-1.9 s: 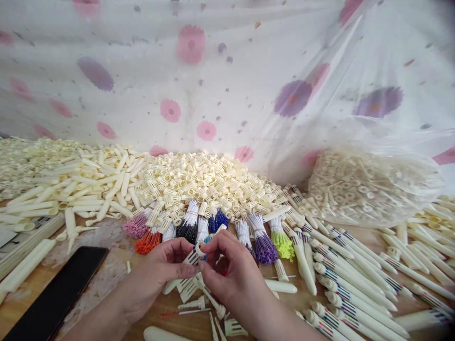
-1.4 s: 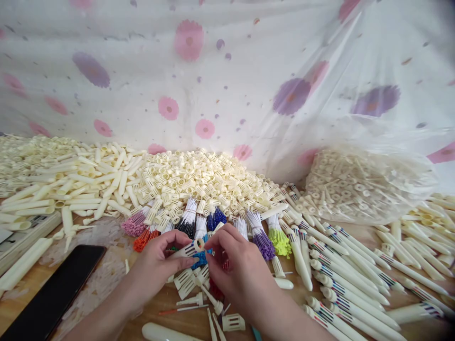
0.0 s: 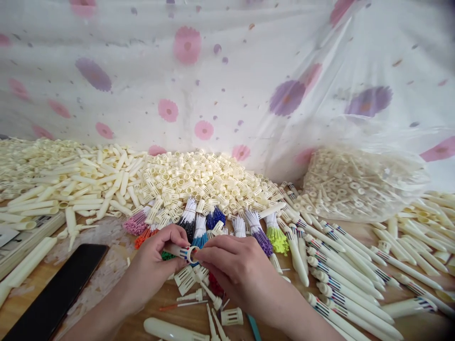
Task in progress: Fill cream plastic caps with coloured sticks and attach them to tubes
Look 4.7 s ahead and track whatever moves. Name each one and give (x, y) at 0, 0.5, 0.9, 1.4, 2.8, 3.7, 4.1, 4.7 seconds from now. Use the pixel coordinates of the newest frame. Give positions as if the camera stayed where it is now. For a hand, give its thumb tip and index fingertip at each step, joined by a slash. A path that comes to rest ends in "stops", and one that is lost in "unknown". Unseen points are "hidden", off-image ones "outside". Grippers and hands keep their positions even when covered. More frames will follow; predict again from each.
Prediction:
cream pen tube with coloured sticks: (179, 252) (180, 252) (175, 255) (136, 268) (139, 287) (154, 280) (157, 276) (167, 279)
cream plunger cap: (210, 295) (210, 295) (210, 295) (204, 302) (164, 278) (177, 259) (177, 255) (175, 236)
left hand: (186, 259)/(182, 251) (189, 259)/(182, 253) (188, 263)/(171, 252) (151, 278)/(134, 265) (148, 288)/(162, 274) (160, 278)/(171, 272) (162, 278)/(161, 282) (177, 275)/(183, 268)
right hand: (210, 261)/(193, 264) (210, 261)/(201, 274) (210, 263)/(203, 258) (200, 280)/(214, 293) (155, 287)/(164, 278) (172, 239)/(189, 261) (170, 235)/(191, 258) (175, 236)/(166, 247)

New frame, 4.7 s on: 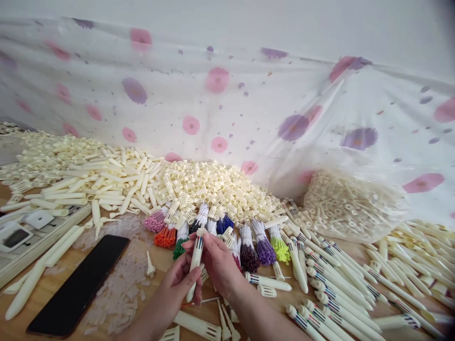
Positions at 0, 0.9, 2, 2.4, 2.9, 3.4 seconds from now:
cream pen tube with coloured sticks: (195, 267) (197, 277) (190, 273) (189, 266) (185, 265) (193, 273)
cream plunger cap: (200, 232) (207, 245) (201, 239) (202, 239) (197, 238) (207, 246)
left hand: (203, 264)/(203, 262) (204, 276)/(203, 280) (192, 266)/(198, 283) (189, 266)/(186, 286) (186, 271)/(179, 284) (191, 272)/(187, 292)
right hand: (205, 231)/(193, 240) (207, 227)/(194, 240) (209, 236)/(184, 246) (210, 231)/(186, 249) (194, 248)/(183, 243) (213, 232)/(187, 248)

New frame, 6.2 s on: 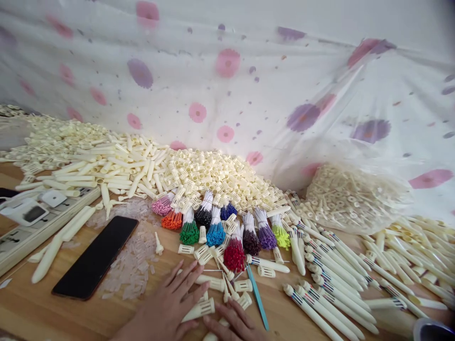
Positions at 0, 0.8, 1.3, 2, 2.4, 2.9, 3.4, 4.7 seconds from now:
cream slotted tube: (209, 282) hidden hidden hidden hidden hidden (152, 297) (212, 326)
cream slotted tube: (191, 314) (178, 264) (180, 266) (162, 266) (159, 269) (177, 265) stops
cream slotted tube: (215, 332) (184, 272) (185, 276) (181, 285) (179, 290) (179, 283) (186, 272) (191, 267)
left hand: (189, 305)/(211, 282) (189, 271)/(200, 247) (182, 268)/(195, 251) (212, 252)/(211, 249) (208, 249)/(208, 251) (192, 229)/(198, 219) (181, 252)/(187, 265) (209, 311)/(223, 333)
right hand: (214, 340)/(204, 322) (197, 299)/(195, 271) (198, 300)/(196, 277) (227, 254)/(227, 261) (220, 265)/(226, 274) (188, 287)/(179, 272) (188, 281)/(191, 259) (192, 214)/(188, 214)

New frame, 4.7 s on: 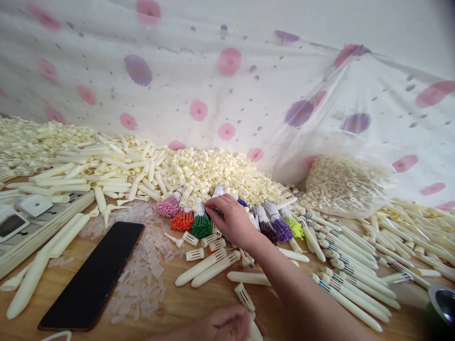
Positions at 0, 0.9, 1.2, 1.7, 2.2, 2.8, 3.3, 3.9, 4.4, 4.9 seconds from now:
cream slotted tube: (254, 332) (208, 305) (202, 300) (151, 239) (154, 240) (195, 279) (191, 270) (192, 259) (188, 252) (187, 256)
pink-tipped stick: hidden hidden hidden hidden (169, 194) (233, 261) (216, 272) (202, 261) (198, 244) hidden
left hand: (251, 312)/(265, 338) (214, 261)/(217, 284) (207, 260)/(215, 283) (148, 212)/(154, 209) (153, 209)/(160, 212) (205, 278)/(217, 284) (204, 268)/(210, 272) (194, 260)/(211, 255) (201, 250)/(207, 238) (210, 256)/(215, 245)
right hand: (209, 208)/(205, 209) (217, 243)/(212, 224) (179, 207)/(173, 206) (169, 205)/(168, 206) (183, 193)/(176, 193) (253, 255)/(262, 255) (230, 292)/(215, 296) (209, 268)/(203, 271) (204, 242)/(201, 249) (203, 255)/(200, 246)

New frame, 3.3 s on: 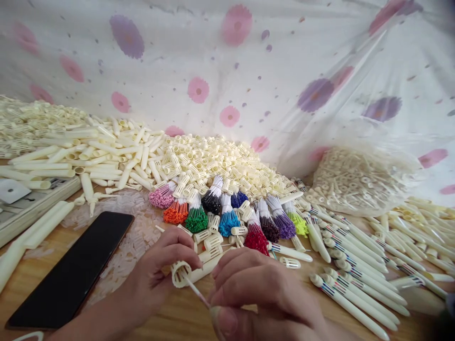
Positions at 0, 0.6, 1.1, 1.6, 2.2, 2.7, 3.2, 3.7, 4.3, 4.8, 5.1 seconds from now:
cream slotted tube: (178, 272) (180, 258) (177, 249) (175, 255) (177, 265) (173, 277) (179, 287) (185, 308) (189, 278) (194, 282) (195, 286)
teal tweezers: hidden hidden hidden hidden hidden hidden (293, 292) (284, 279) (270, 249) (237, 277) (234, 282)
pink-tipped stick: (198, 293) (188, 267) (188, 242) hidden hidden hidden hidden hidden hidden hidden hidden
left hand: (193, 270)/(199, 276) (184, 259)/(202, 255) (191, 248)/(200, 234) (201, 256)/(209, 243) (206, 267)/(202, 273) (208, 274)/(199, 282) (212, 279)/(211, 267) (217, 284)/(205, 288) (202, 285)/(206, 255) (206, 293)/(214, 267) (205, 297)/(222, 271)
right hand: (216, 323)/(193, 336) (196, 275)/(187, 279) (193, 241)/(190, 249) (192, 256)/(189, 245) (196, 265)/(192, 254) (197, 273)/(195, 261) (279, 216)/(305, 241) (289, 280)/(289, 283) (259, 256)/(259, 249) (248, 276)/(243, 279) (247, 282)/(241, 283)

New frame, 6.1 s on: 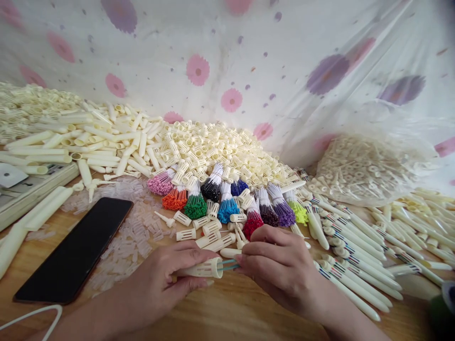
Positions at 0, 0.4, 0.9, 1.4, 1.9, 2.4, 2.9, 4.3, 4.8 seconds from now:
cream slotted tube: (194, 269) (196, 271) (190, 269) (195, 275) (195, 260) (193, 253) (186, 245) (149, 221) (164, 215)
teal tweezers: (231, 265) (231, 265) (228, 279) (220, 278) (219, 264) (233, 258) (230, 242) (218, 299) (218, 299)
left hand: (203, 279)/(219, 260) (201, 278)/(218, 260) (204, 272)/(211, 277) (209, 283)/(225, 270) (194, 253)/(219, 243) (188, 247)/(212, 239) (181, 240)/(204, 229) (153, 196)/(154, 198) (177, 210)/(179, 205)
right hand: (243, 263)/(239, 268) (245, 262)/(237, 268) (255, 281)/(236, 270) (245, 287)/(231, 281) (236, 267)/(225, 263) (232, 265)/(228, 261) (239, 250)/(236, 248) (170, 198)/(173, 200) (231, 175)/(234, 171)

